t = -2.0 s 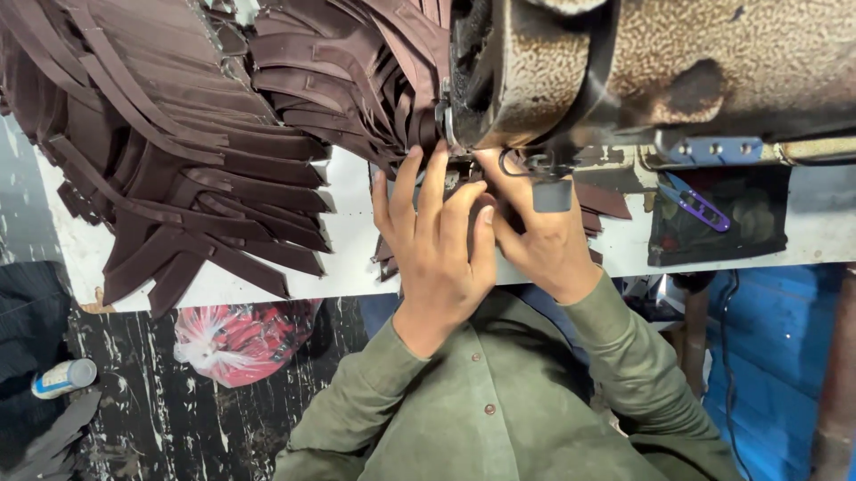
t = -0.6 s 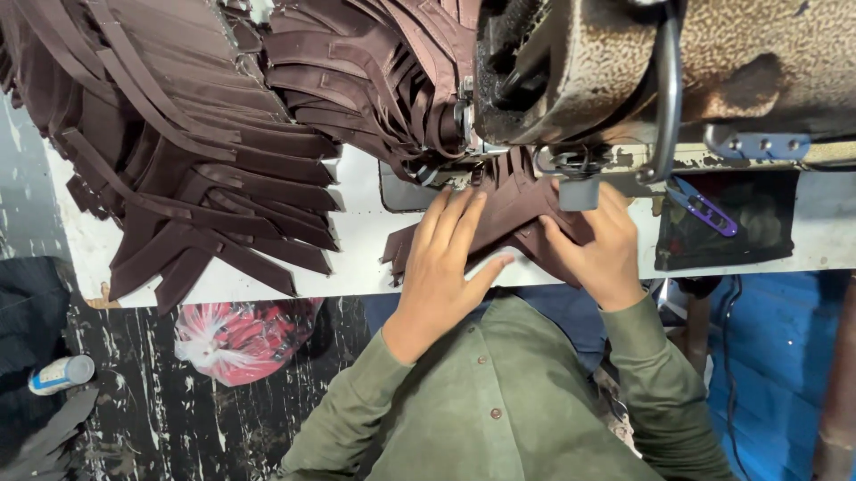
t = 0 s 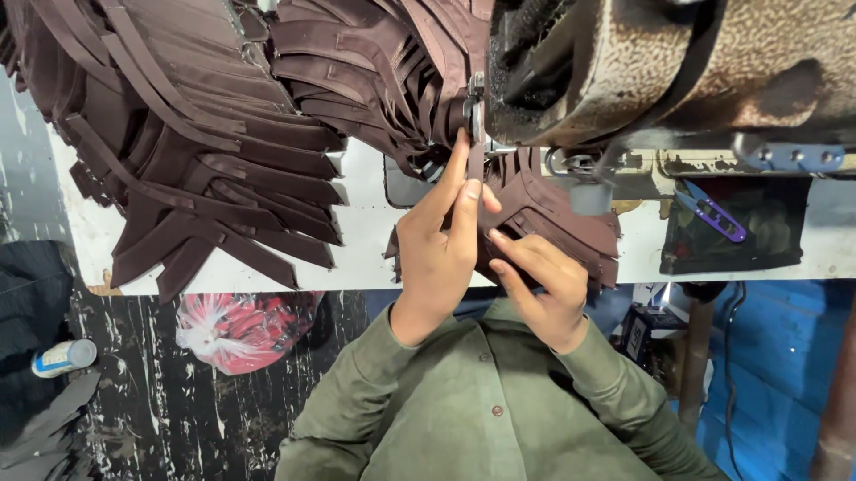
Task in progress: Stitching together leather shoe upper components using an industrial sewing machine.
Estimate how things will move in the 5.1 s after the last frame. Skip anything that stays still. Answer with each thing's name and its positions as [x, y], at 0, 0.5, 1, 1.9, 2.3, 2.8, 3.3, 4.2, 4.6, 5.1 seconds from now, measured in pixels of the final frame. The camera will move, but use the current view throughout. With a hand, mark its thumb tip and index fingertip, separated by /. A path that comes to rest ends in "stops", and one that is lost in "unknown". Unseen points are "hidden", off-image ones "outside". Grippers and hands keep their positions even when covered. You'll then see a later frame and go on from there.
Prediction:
purple thread snips: [713, 214] [713, 214] [713, 214] [713, 214] [713, 214] [713, 214] [713, 214] [713, 214] [713, 214] [738, 230]
brown Y-shaped leather piece: [498, 214] [494, 210] [477, 195] [471, 180] [477, 165] [473, 134] [475, 69] [464, 49] [352, 126] [421, 129]
left hand: [471, 188]/[463, 137] [444, 145]/[444, 131] [454, 101]/[450, 68] [467, 176]/[455, 135] [463, 144]/[458, 114] [468, 157]/[458, 113] [468, 107]/[474, 69] [464, 119]/[471, 72] [356, 183]/[366, 162] [480, 268]/[484, 246]
right hand: [492, 263]/[496, 231] [505, 219]/[508, 183] [502, 213]/[504, 177] [505, 211]/[506, 178] [500, 185]/[505, 152] [486, 200]/[496, 147] [488, 180]/[501, 133] unknown

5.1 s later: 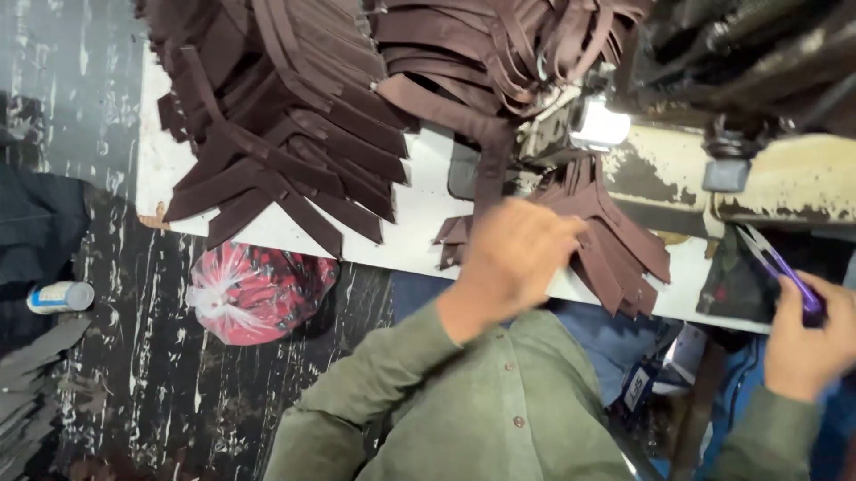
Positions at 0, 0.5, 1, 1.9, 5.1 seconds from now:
purple thread snips: [786, 274] [554, 231] [638, 179] [667, 195] [441, 215]
left hand: [568, 248]/[580, 227] [575, 236]/[572, 207] [627, 193]/[660, 160] [665, 218]/[674, 175] [445, 208]/[438, 200]
right hand: [778, 297]/[793, 292] [629, 149]/[630, 150] [790, 138]/[753, 146] [646, 152]/[636, 139] unknown

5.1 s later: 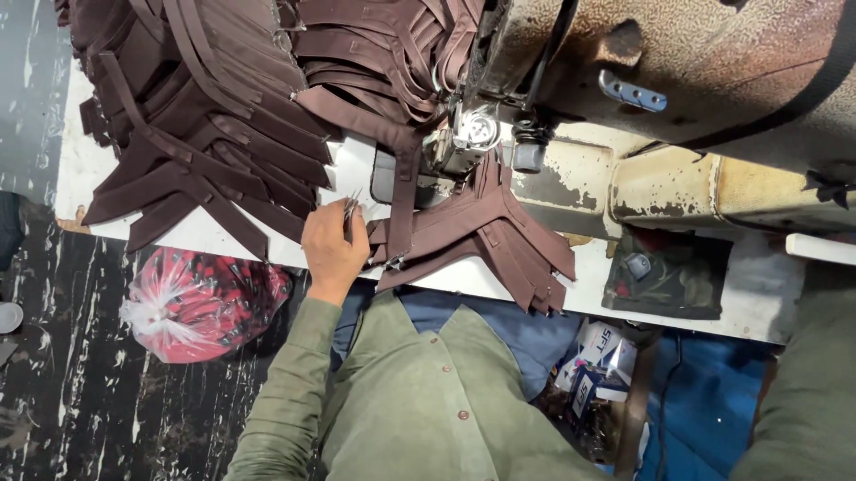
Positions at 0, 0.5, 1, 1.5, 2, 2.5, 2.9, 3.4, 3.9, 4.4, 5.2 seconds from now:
purple thread snips: [350, 215] [352, 214] [463, 269] [479, 274] [408, 223] [400, 182] [430, 205] [382, 206] [413, 234] [424, 219] [472, 186]
small metal bobbin case: hidden hidden hidden [503, 243] [552, 244] [592, 245] [490, 198] [498, 182] [507, 166] hidden hidden
small metal bobbin: hidden hidden hidden hidden [450, 205] [446, 181] [483, 197] hidden hidden hidden hidden
left hand: [356, 209]/[349, 202] [359, 207]/[352, 200] [460, 278]/[468, 250] [476, 265]/[490, 232] [448, 215]/[444, 202] [436, 189]/[440, 178] [464, 198]/[470, 187] [400, 189]/[404, 191] [426, 228]/[431, 189] [469, 219]/[484, 218] [486, 181]/[487, 158]

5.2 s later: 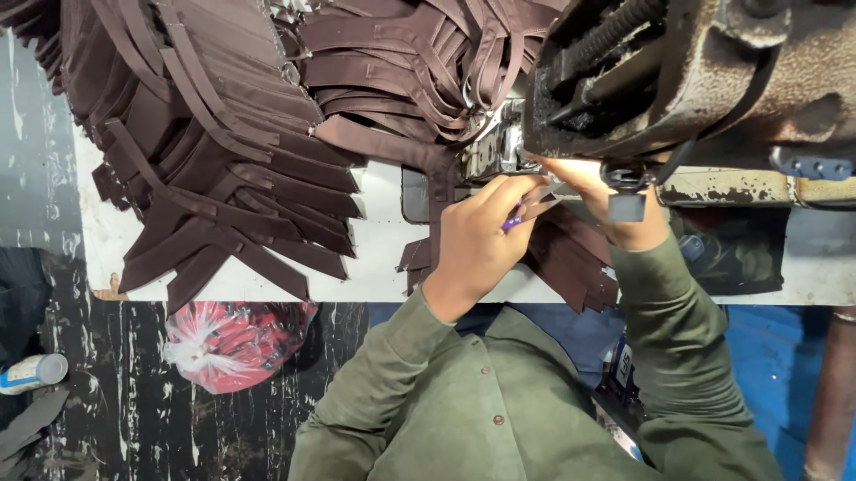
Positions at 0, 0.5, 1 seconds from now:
purple thread snips: [526, 212] [405, 221] [526, 228]
left hand: [541, 204]/[542, 180] [453, 205]/[457, 199] [527, 233]/[528, 228]
right hand: [563, 167]/[541, 148] [562, 173]/[547, 172] [522, 283]/[515, 279]

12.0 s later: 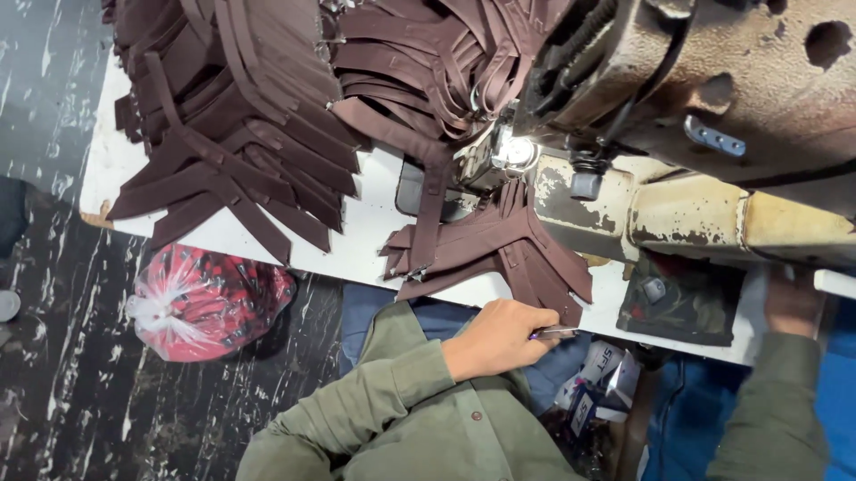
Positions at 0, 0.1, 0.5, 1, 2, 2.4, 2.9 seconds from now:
purple thread snips: [554, 333] [556, 335] [560, 341] [582, 359] [592, 411] [620, 370] [576, 314]
left hand: [553, 341]/[547, 336] [557, 342]/[551, 338] [560, 347]/[554, 343] [592, 370]/[573, 358] [592, 432]/[626, 406] [638, 387]/[642, 364] [603, 319]/[596, 316]

